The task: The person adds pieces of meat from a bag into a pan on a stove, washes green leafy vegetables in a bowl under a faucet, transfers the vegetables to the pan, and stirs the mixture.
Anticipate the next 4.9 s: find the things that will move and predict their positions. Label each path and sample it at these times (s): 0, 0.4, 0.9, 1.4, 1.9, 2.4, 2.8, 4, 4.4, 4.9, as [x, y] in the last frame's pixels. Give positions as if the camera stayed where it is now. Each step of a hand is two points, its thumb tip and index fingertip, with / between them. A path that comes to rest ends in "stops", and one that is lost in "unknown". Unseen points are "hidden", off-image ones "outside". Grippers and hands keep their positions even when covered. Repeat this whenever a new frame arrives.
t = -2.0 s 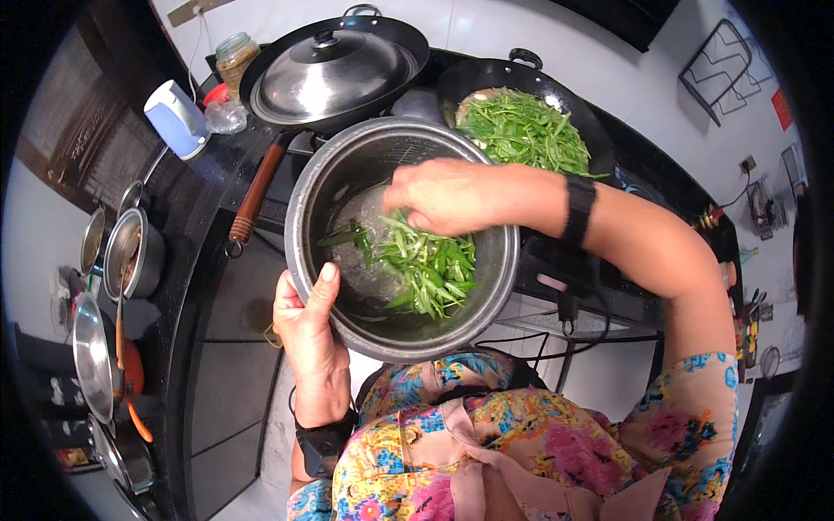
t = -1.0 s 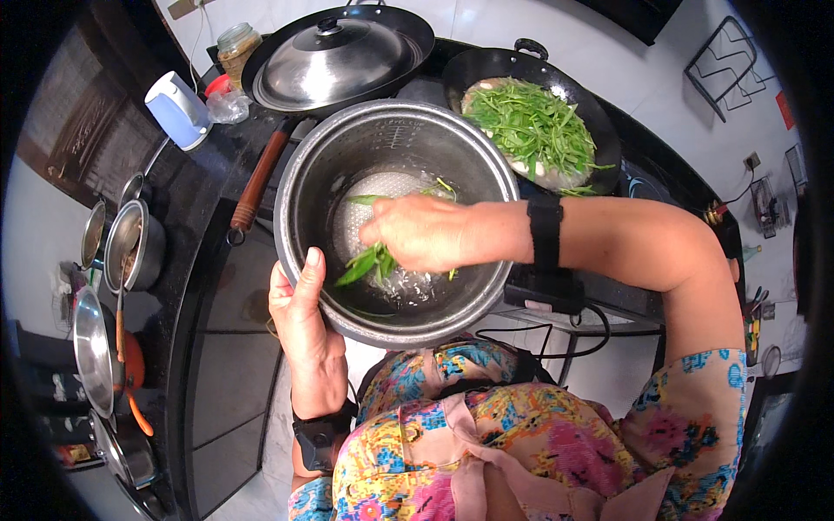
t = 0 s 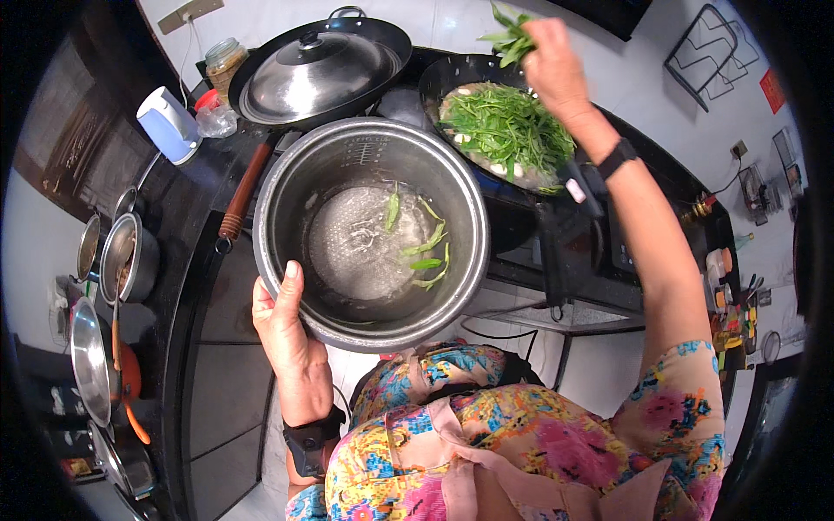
grey metal rice cooker pot: [371, 234] [368, 233] [360, 231] [349, 226] [342, 226] [357, 231] [353, 235] [400, 278] [541, 464] outside
bunch of green leafy vegetables: [511, 39] [517, 125] stops
left hand: [292, 264]/[289, 262] [290, 267]/[284, 262] [290, 261]/[284, 264] [279, 259]/[274, 260] [270, 258]/[267, 255] [285, 263]/[279, 261] [280, 268]/[274, 264] [300, 294]/[295, 268] [486, 451]/[487, 428] [640, 512]/[643, 496]
right hand: [526, 58]/[513, 39] [412, 161]/[398, 157] [381, 312]/[396, 292] [367, 269]/[360, 267] [509, 105]/[505, 97] [396, 284]/[389, 275] [391, 331]/[380, 327] [545, 255]/[537, 245] [608, 490]/[610, 483] outside

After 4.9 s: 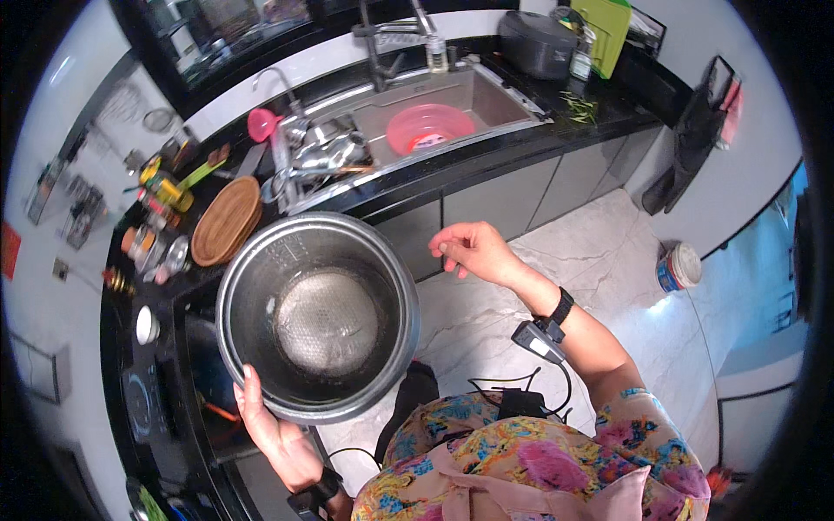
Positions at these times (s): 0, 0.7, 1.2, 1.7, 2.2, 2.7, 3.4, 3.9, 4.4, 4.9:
grey metal rice cooker pot: [318, 318] [360, 61] [395, 38] [389, 58] [413, 118] [298, 103] [233, 144] [224, 136] [224, 136] hidden
oval wicker basket: [227, 220] [227, 220] [227, 220] [227, 220] [227, 220] [227, 220] [227, 220] [225, 229] [213, 243] outside
left hand: [245, 368]/[242, 355] [318, 107]/[313, 106] [375, 93]/[372, 94] [370, 105]/[369, 105] [378, 98]/[364, 105] [273, 257]/[266, 260] [279, 395]/[277, 400] [288, 343]/[286, 346] [332, 373]/[330, 374] [505, 493]/[492, 471]
right hand: [439, 248]/[430, 247] [411, 138]/[411, 138] [394, 141]/[389, 137] [419, 114]/[419, 124] [463, 130]/[458, 134] [356, 111]/[352, 114] [258, 140]/[259, 143] [253, 199]/[260, 195] [235, 183]/[228, 186] [423, 509]/[406, 516]

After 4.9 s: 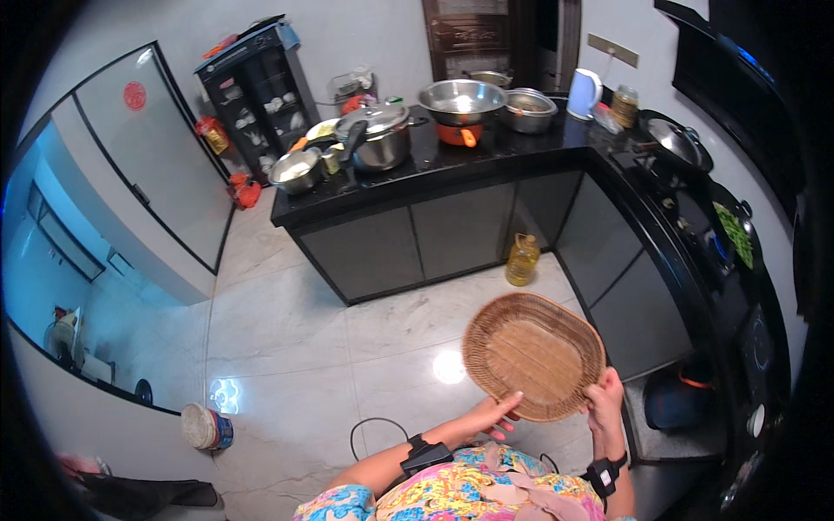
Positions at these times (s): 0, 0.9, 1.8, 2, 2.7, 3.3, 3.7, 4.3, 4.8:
oval wicker basket: [533, 356] [224, 240] [241, 154] [256, 152] [298, 115] [362, 114] stops
white plate of pale cooked vegetables: [323, 129] [323, 129] [323, 129] [323, 129] [323, 129] [323, 129] [329, 134] [317, 129] [274, 148]
left hand: [518, 395]/[517, 406] [233, 279]/[243, 280] [236, 179]/[241, 183] [248, 173]/[253, 178] [289, 130]/[293, 137] [355, 125]/[358, 133] [322, 150]/[326, 159] [304, 143]/[311, 146] [250, 152]/[257, 159]
right hand: [586, 390]/[600, 385] [488, 250]/[487, 252] [436, 225]/[435, 228] [420, 257]/[421, 256] [338, 412]/[337, 413] [266, 364]/[268, 370] [276, 361]/[277, 364] [280, 340]/[281, 338] [293, 354]/[294, 354]

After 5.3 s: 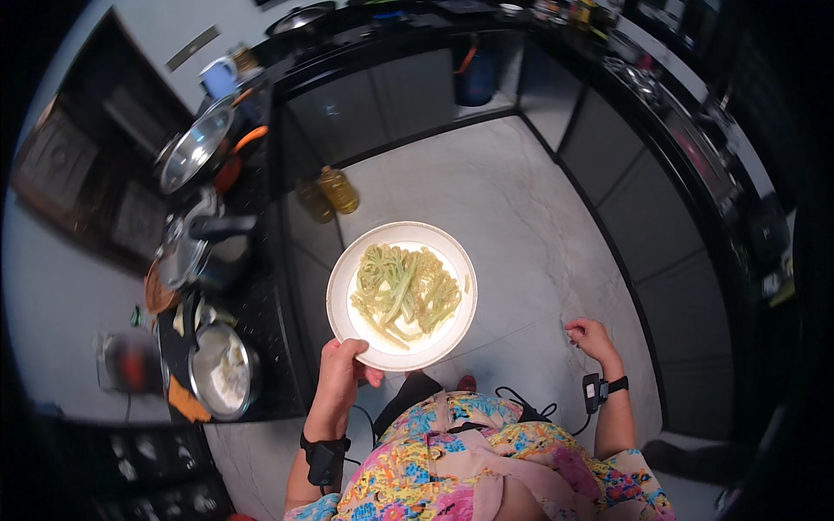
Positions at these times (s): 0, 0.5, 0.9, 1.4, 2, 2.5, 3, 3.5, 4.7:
white plate of pale cooked vegetables: [401, 296] [459, 172] [413, 125] [450, 79] [466, 44] [548, 47] [572, 51] stops
pair of dark chopsticks: hidden hidden hidden hidden hidden hidden hidden [625, 101] [536, 9]
left hand: [361, 345]/[379, 344] [428, 216]/[440, 223] [395, 162]/[403, 167] [426, 105]/[429, 112] [438, 51]/[443, 65] [446, 44]/[448, 51] [485, 34]/[485, 41] [500, 37]/[500, 44] [469, 23]/[474, 26]
right hand: [570, 334]/[567, 330] [578, 259]/[576, 255] [520, 191]/[517, 191] [480, 90]/[473, 98] [488, 62]/[484, 64] [555, 65]/[554, 67] [575, 68]/[574, 70] [626, 105]/[627, 107] [537, 4]/[537, 6]

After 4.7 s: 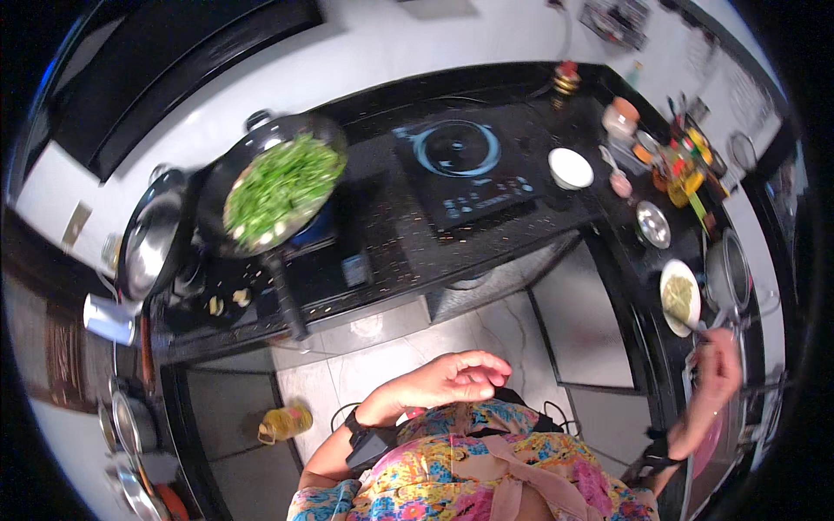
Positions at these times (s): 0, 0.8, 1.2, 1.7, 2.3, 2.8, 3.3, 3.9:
bunch of green leafy vegetables: [283, 188] [283, 188] [283, 188] [278, 194] [278, 191] [284, 194] [274, 194] [268, 196]
pair of dark chopsticks: [691, 327] [269, 345] [277, 116] [305, 158] [273, 136] [294, 157] [295, 126] [303, 135]
left hand: [488, 394]/[505, 368] [317, 405]/[307, 377] [237, 367]/[241, 362] [247, 374]/[250, 371] [235, 400]/[238, 396] [239, 400]/[242, 397] [243, 393]/[246, 390] [244, 391]/[248, 388]
right hand: [706, 346]/[701, 338] [237, 335]/[262, 354] [263, 71]/[277, 105] [275, 144]/[295, 162] [253, 128]/[270, 143] [262, 150]/[281, 162] [269, 107]/[284, 124] [266, 129]/[292, 145]

